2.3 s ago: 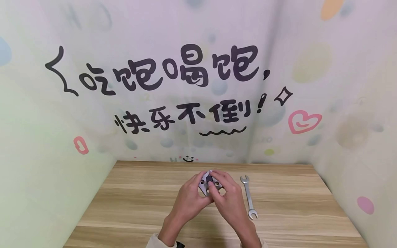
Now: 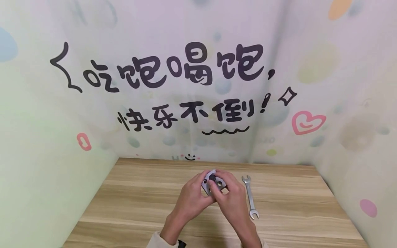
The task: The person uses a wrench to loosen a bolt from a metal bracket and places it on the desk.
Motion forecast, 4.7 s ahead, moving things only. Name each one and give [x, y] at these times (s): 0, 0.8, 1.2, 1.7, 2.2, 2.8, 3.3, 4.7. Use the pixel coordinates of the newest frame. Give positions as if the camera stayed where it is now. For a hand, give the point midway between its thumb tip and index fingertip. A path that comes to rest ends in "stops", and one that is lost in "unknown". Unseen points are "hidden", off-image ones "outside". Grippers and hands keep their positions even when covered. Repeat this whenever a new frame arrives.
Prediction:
gray metal bracket with holes: [213, 183] [212, 182] [213, 183] [213, 183] [211, 183] [207, 184] [203, 186] [200, 196]
black hex bolt: [212, 178] [212, 178] [213, 177] [213, 177] [213, 178] [221, 176] [222, 180] [219, 193]
left hand: [216, 183] [215, 182] [216, 183] [216, 183] [214, 183] [210, 183] [205, 185] [201, 196]
right hand: [211, 177] [210, 176] [211, 178] [211, 178] [211, 177] [220, 174] [221, 179] [216, 195]

